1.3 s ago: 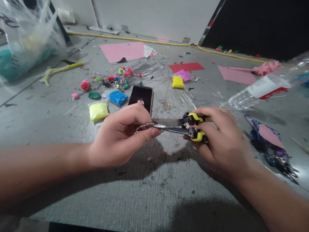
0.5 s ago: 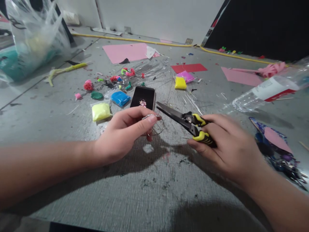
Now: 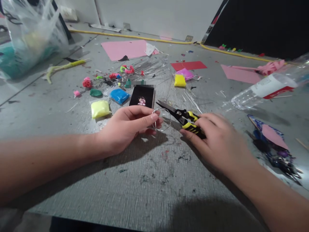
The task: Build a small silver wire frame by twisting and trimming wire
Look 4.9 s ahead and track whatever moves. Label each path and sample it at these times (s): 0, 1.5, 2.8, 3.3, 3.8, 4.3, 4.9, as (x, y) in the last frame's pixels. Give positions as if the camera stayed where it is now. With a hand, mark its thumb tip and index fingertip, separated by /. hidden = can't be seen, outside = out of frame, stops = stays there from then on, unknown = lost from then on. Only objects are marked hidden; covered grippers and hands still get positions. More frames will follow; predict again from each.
black and yellow snips: (183, 119) (188, 125) stops
small silver wire frame: (161, 119) (162, 127) (163, 131) (162, 137) (164, 141) stops
left hand: (159, 115)/(159, 119) (168, 135)/(169, 133) (165, 126)/(168, 130) (169, 143)/(170, 145) (169, 151)/(171, 149) (171, 155)/(175, 143) (169, 149)/(173, 138)
right hand: (181, 132)/(194, 134) (171, 137)/(171, 138) (174, 138)/(174, 140) (174, 143)/(173, 143) (172, 148)/(173, 154) (167, 154)/(174, 153) (167, 150)/(170, 148)

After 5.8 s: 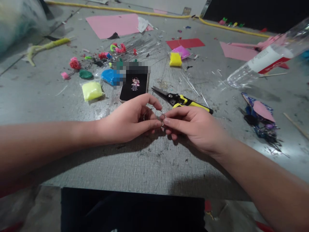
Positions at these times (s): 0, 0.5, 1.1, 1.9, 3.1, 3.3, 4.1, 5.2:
small silver wire frame: (154, 119) (153, 119) (153, 118) (153, 118) (155, 107) (158, 108) (162, 115) (159, 115)
left hand: (162, 125)/(160, 112) (161, 128)/(162, 112) (157, 126)/(162, 111) (158, 127)/(160, 111) (163, 114)/(163, 103) (163, 115)/(162, 110) (162, 122)/(163, 123) (159, 123)/(156, 127)
right hand: (159, 121)/(161, 121) (161, 120)/(163, 119) (159, 118)/(162, 114) (158, 117)/(161, 111) (162, 114)/(161, 109) (164, 113)/(163, 109) (166, 121)/(165, 127) (165, 122)/(166, 124)

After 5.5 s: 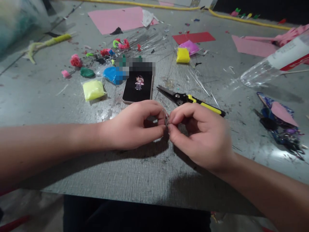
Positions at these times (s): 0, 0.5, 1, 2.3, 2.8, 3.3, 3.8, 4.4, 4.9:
small silver wire frame: (166, 121) (166, 124) (165, 121) (163, 122) (161, 117) (160, 120) (162, 122) (167, 127) (164, 124)
left hand: (163, 127)/(161, 132) (163, 129)/(162, 135) (163, 127)/(161, 138) (166, 130)/(162, 119) (166, 123)/(167, 120) (166, 126)/(167, 128) (167, 129)/(166, 132) (167, 133)/(160, 136) (167, 133)/(161, 135)
right hand: (172, 129)/(176, 129) (171, 131)/(180, 135) (170, 132)/(181, 139) (173, 134)/(185, 121) (171, 125)/(169, 121) (172, 125)/(171, 127) (174, 126)/(173, 128) (171, 135)/(173, 138) (170, 132)/(176, 133)

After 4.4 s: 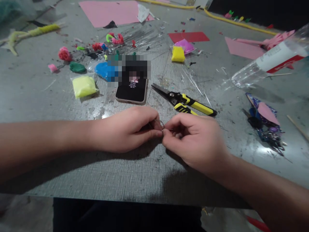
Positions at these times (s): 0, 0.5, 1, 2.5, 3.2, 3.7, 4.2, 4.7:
small silver wire frame: (161, 126) (158, 124) (157, 121) (156, 112) (156, 113) (157, 119) (161, 118) (157, 117)
left hand: (160, 133)/(153, 136) (160, 133)/(155, 135) (160, 138)/(153, 134) (161, 114)/(160, 115) (163, 117)/(159, 116) (162, 120)/(160, 120) (162, 117)/(163, 117) (162, 120)/(154, 127)
right hand: (165, 135)/(167, 137) (163, 132)/(169, 133) (164, 132)/(166, 129) (163, 116)/(163, 121) (160, 123)/(161, 121) (161, 125)/(164, 121) (164, 123)/(167, 122) (160, 123)/(163, 125)

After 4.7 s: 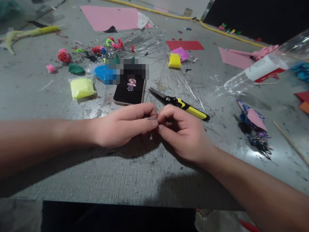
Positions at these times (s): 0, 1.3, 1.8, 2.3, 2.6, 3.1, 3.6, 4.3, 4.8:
small silver wire frame: (153, 121) (151, 125) (156, 130) (157, 124) (162, 126) (158, 129) (157, 132) (155, 132) (159, 127)
left hand: (157, 124)/(150, 130) (148, 129)/(162, 122) (149, 129)/(157, 132) (151, 131)/(160, 126) (155, 124)/(161, 117) (158, 122)/(159, 124) (157, 122)/(158, 127) (150, 124)/(153, 128) (156, 119)/(157, 123)
right hand: (156, 126)/(159, 129) (153, 123)/(157, 124) (156, 124)/(159, 128) (153, 122)/(157, 127) (158, 126)/(161, 129) (160, 126)/(157, 122) (161, 125)/(154, 122) (158, 124)/(151, 125) (159, 123)/(156, 118)

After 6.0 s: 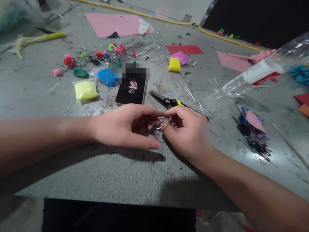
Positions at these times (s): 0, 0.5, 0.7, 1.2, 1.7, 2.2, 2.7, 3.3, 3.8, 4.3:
black and yellow snips: (174, 104) (174, 104) (174, 104) (174, 104) (177, 107) (178, 97) (198, 72) (212, 59) (189, 81) (167, 103)
small silver wire frame: (161, 124) (155, 116) (154, 112) (149, 115) (147, 113) (139, 107) (141, 105) (140, 103) (137, 98) (128, 88)
left hand: (160, 141)/(167, 128) (156, 117)/(149, 132) (157, 113)/(152, 129) (160, 124)/(154, 130) (157, 122)/(160, 120) (153, 105)/(148, 107) (153, 107)/(150, 109) (152, 105)/(153, 106) (149, 101)/(145, 102) (142, 92)/(139, 92)
right hand: (163, 121)/(163, 122) (159, 126)/(162, 134) (157, 123)/(159, 130) (153, 123)/(158, 123) (165, 117)/(171, 108) (182, 105)/(186, 115) (181, 108)/(198, 115) (199, 126)/(206, 108) (187, 120)/(186, 107) (177, 126)/(176, 123)

